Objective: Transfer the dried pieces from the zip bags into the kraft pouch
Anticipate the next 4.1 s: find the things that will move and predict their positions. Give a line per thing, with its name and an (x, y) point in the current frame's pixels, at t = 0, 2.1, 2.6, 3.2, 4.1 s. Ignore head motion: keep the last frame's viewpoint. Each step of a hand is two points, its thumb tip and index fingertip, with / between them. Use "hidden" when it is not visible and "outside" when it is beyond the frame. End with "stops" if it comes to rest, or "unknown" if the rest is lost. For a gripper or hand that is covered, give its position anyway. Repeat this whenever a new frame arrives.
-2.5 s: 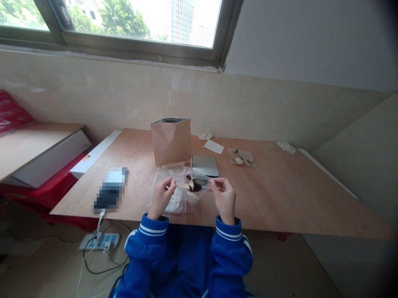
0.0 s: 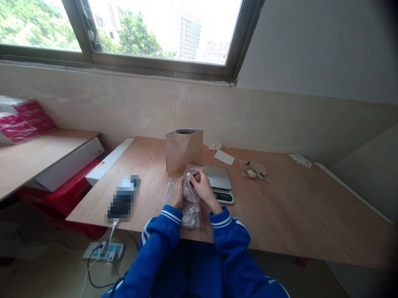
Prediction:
small handful of dried pieces: (196, 177) (194, 129) (194, 130) hidden hidden
right hand: (190, 175)/(190, 170) (190, 130)/(190, 127) (193, 128)/(196, 127) (193, 133)/(188, 132) (198, 173)/(191, 179)

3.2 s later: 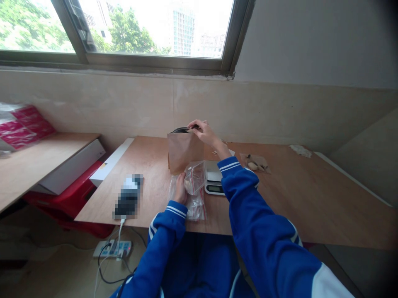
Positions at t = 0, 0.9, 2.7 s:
right hand: (194, 129)/(188, 129) (201, 168)/(193, 174) (187, 182)/(183, 178)

